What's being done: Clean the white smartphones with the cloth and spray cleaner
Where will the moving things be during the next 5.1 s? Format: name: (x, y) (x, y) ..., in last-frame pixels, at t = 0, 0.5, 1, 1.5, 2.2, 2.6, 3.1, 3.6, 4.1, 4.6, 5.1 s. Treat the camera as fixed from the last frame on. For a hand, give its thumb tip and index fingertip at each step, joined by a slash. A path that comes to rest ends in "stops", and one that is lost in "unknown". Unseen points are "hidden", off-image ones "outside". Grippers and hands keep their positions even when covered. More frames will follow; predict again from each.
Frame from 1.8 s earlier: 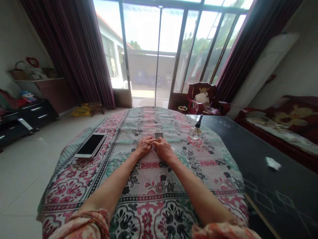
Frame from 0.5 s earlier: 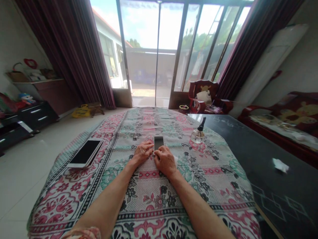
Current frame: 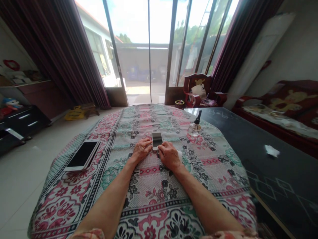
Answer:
right hand: (159, 149)/(158, 150) (160, 150)/(159, 151) (159, 152)/(157, 152) (165, 149)/(163, 147) (165, 148)/(162, 146) (164, 150)/(160, 147) (163, 149)/(159, 147) (163, 149)/(159, 147) (163, 148)/(159, 146) (159, 138)/(157, 139) (158, 134)/(156, 136)

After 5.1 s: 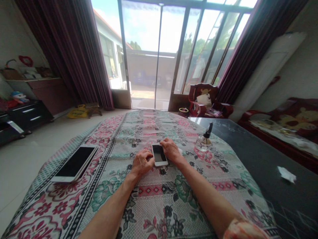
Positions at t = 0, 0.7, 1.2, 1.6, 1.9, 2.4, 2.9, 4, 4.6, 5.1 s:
small white cleaning wad: (160, 143) (161, 147) (161, 147) (162, 147) (163, 150) (160, 145) (164, 152) (162, 149) hidden hidden
right hand: (163, 145)/(160, 146) (164, 148)/(161, 149) (165, 148)/(160, 148) (166, 149)/(161, 148) (167, 150)/(162, 150) (164, 145)/(159, 146) (168, 153)/(162, 153) (166, 150)/(161, 151) (160, 144)/(158, 147) (164, 145)/(161, 147)

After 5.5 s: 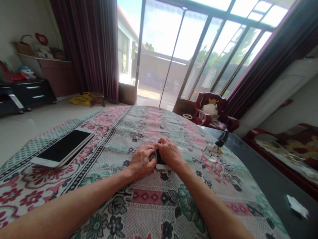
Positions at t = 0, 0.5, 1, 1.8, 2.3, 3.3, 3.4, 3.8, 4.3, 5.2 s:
small white cleaning wad: hidden hidden (160, 148) (162, 151) (161, 150) (161, 149) (158, 151) (166, 153) (155, 150) (159, 151)
left hand: (154, 159)/(157, 155) (154, 158)/(157, 156) (154, 158)/(157, 155) (154, 158)/(157, 156) (155, 159)/(157, 157) (159, 167)/(157, 157) stops
right hand: (159, 148)/(155, 149) (171, 147)/(167, 149) (163, 148)/(160, 151) (166, 149)/(162, 151) (159, 147)/(156, 149) (164, 148)/(160, 150) (161, 150)/(156, 152) (172, 153)/(165, 154) (158, 149)/(153, 149) (163, 151)/(158, 152)

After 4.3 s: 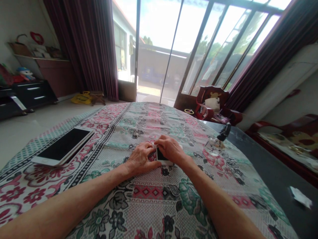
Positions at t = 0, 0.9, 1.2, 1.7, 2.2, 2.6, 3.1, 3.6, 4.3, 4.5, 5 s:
small white cleaning wad: (155, 145) (159, 147) (160, 156) (162, 146) (159, 156) (160, 161) (162, 156) (162, 158) hidden hidden hidden
left hand: (160, 163)/(157, 154) (161, 163)/(157, 155) (161, 163)/(156, 154) (161, 165)/(156, 153) (159, 167)/(157, 151) (158, 167)/(159, 151) (158, 166)/(158, 150) (158, 164)/(158, 149) (157, 159)/(159, 150) (156, 160)/(158, 150) (152, 159)/(158, 151)
right hand: (159, 144)/(153, 145) (163, 146)/(158, 147) (165, 158)/(158, 158) (165, 145)/(161, 146) (163, 157)/(157, 158) (165, 163)/(159, 163) (166, 159)/(161, 158) (166, 161)/(160, 160) (163, 161)/(160, 161) (164, 162)/(162, 162) (167, 161)/(165, 162)

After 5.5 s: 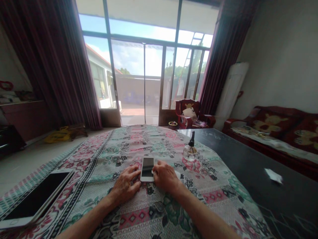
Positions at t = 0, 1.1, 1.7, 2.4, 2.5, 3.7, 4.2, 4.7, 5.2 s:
small white smartphone: (148, 169) (142, 169) (148, 175) (150, 175) (150, 175) (143, 176) stops
left hand: (138, 182)/(143, 172) (142, 181)/(137, 167) (137, 184)/(141, 167) (140, 185)/(141, 167) (141, 185)/(141, 169) stops
right hand: (156, 172)/(154, 173) (151, 176)/(146, 176) (160, 165)/(156, 162) (161, 165)/(156, 166) (161, 165)/(156, 166) (153, 169)/(149, 170) (152, 169)/(149, 171) (153, 171)/(153, 176) (153, 170)/(150, 173)

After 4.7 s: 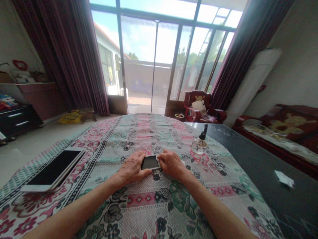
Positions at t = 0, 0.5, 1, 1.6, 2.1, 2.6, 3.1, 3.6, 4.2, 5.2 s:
small white smartphone: (150, 163) (149, 162) (149, 162) (149, 163) (149, 163) (149, 163) (149, 162) (149, 163) (148, 159) (144, 158)
left hand: (150, 170)/(148, 157) (149, 170)/(148, 157) (150, 170)/(148, 157) (149, 170)/(147, 158) (150, 170)/(148, 157) (149, 170)/(147, 156) (149, 170)/(147, 157) (149, 170)/(147, 157) (148, 166)/(145, 153) (135, 166)/(136, 153)
right hand: (160, 159)/(159, 164) (161, 158)/(157, 160) (158, 156)/(158, 160) (161, 165)/(162, 169) (159, 159)/(159, 163) (159, 155)/(156, 155) (159, 155)/(156, 154) (159, 155)/(156, 154) (159, 157)/(157, 156) (159, 159)/(156, 158)

